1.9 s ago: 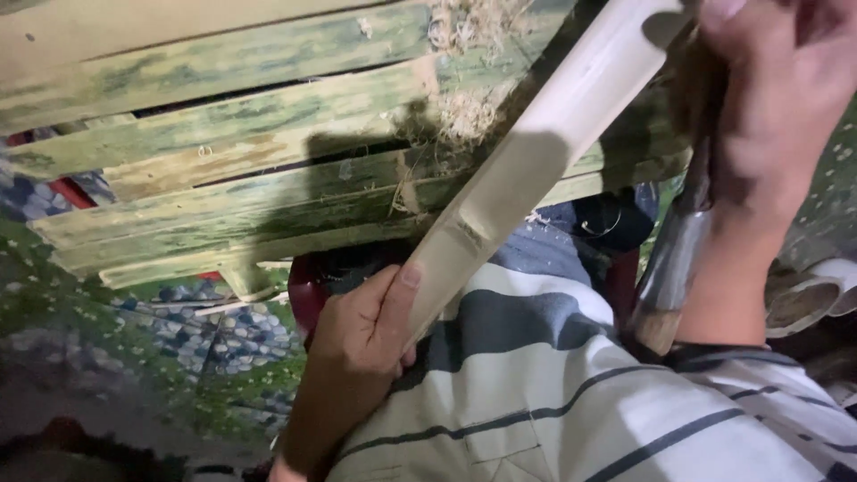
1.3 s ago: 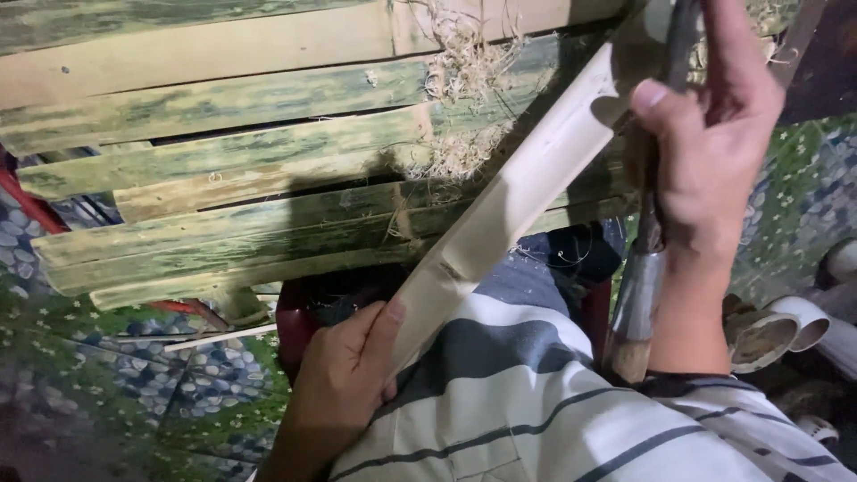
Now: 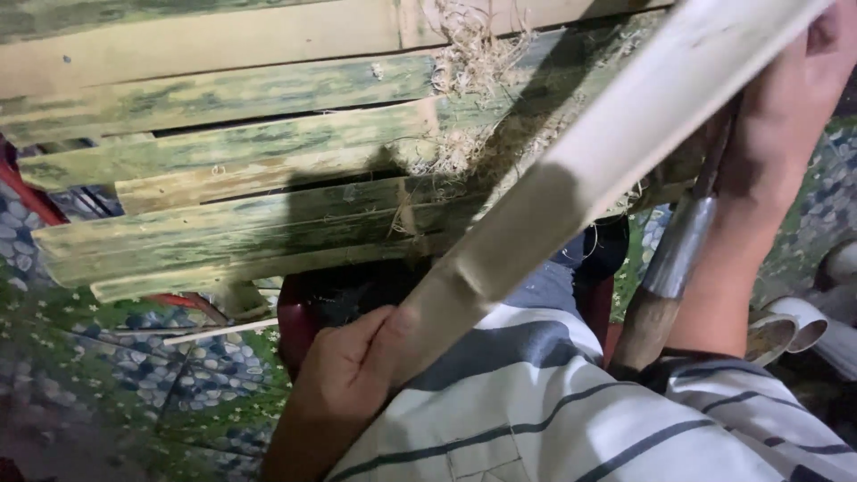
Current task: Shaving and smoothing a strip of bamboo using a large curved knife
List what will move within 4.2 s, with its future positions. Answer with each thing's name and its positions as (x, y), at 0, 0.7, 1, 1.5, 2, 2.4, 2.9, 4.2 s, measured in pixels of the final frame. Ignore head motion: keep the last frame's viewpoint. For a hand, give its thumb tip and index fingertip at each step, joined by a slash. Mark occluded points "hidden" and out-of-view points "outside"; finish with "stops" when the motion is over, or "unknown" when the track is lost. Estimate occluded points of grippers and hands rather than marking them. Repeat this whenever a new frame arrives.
long split bamboo strip: (552, 204) (468, 151) (490, 165) (496, 177) (498, 176) (493, 182) (502, 191) (530, 169)
large curved knife: (714, 147) (585, 159) (580, 153) (586, 170) (605, 150) (589, 166) (630, 146) (623, 169)
left hand: (405, 321)/(413, 354) (378, 274)/(375, 298) (385, 279)/(382, 299) (387, 293)/(382, 328) (382, 296)/(379, 328) (380, 304)/(376, 336) (384, 305)/(376, 338) (417, 275)/(431, 306)
right hand: (785, 3)/outside (563, 201)/(603, 91) (555, 197)/(577, 96) (555, 215)/(584, 113) (576, 192)/(607, 89) (567, 197)/(592, 92) (606, 167)/(644, 48) (591, 213)/(623, 102)

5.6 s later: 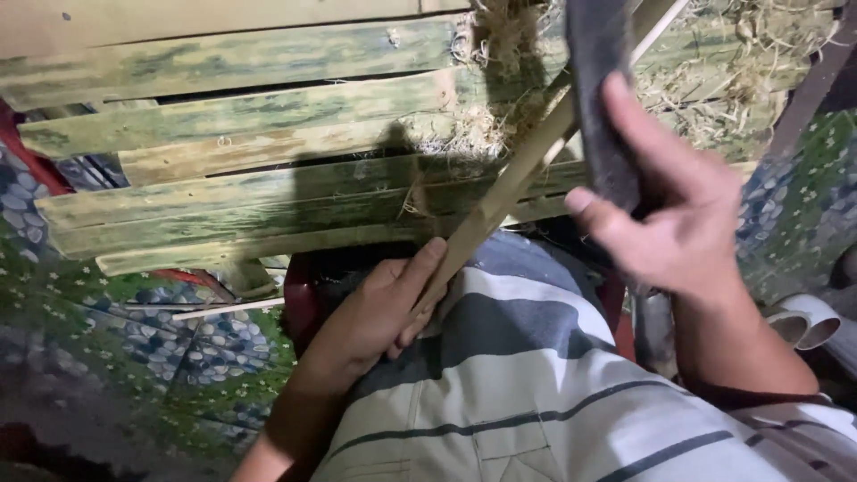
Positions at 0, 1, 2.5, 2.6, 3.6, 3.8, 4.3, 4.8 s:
long split bamboo strip: (538, 145) (538, 152) (542, 143) (535, 152) (522, 155) (527, 147) (527, 148) (522, 156)
large curved knife: (612, 163) (502, 188) (530, 184) (471, 201) (584, 164) (496, 178) (503, 179) (557, 163)
right hand: (578, 212)/(609, 110) (525, 279)/(510, 198) (536, 261)/(530, 172) (521, 292)/(501, 213) (554, 222)/(571, 128) (530, 259)/(514, 189) (535, 257)/(524, 177) (560, 231)/(567, 141)

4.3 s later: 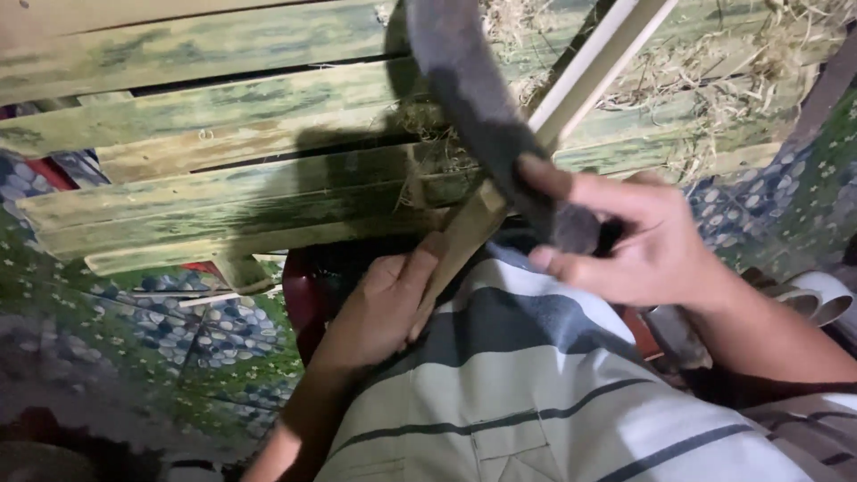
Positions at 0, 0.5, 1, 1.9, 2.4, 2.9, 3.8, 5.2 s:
long split bamboo strip: (542, 137) (537, 146) (534, 145) (519, 142) (529, 143) (528, 142) (540, 124) (571, 143)
large curved knife: (517, 171) (575, 154) (624, 133) (604, 143) (647, 128) (641, 132) (696, 77) (695, 91)
left hand: (432, 243)/(444, 310) (436, 241)/(443, 309) (434, 239)/(438, 309) (425, 240)/(429, 306) (429, 242)/(429, 311) (431, 240)/(431, 307) (427, 244)/(440, 288) (459, 287)/(451, 276)
right hand: (548, 254)/(539, 169) (576, 226)/(587, 131) (601, 182)/(625, 75) (588, 185)/(598, 74) (627, 152)/(653, 36) (626, 159)/(656, 44) (663, 91)/outside (646, 127)/(692, 7)

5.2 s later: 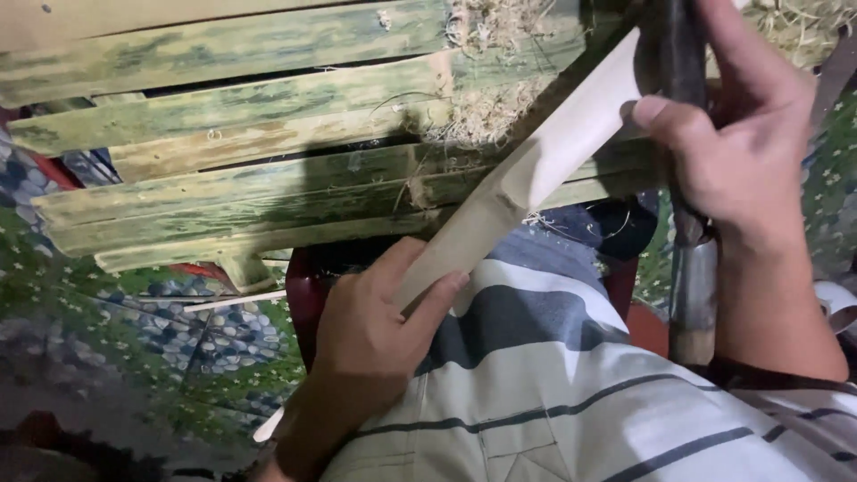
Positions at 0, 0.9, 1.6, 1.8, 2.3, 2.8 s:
long split bamboo strip: (565, 139) (540, 121) (517, 130) (516, 134) (512, 140) (528, 140)
large curved knife: (686, 87) (528, 172) (601, 148) (587, 159) (630, 139) (701, 140)
left hand: (455, 284)/(447, 274) (421, 264)/(405, 235) (407, 260)/(393, 223) (400, 257)/(394, 217) (393, 262)/(401, 208) (381, 273)/(411, 204)
right hand: (639, 124)/(681, 4) (555, 259)/(560, 175) (572, 198)/(595, 98) (566, 210)/(585, 119) (595, 180)/(635, 62) (684, 112)/(722, 2)

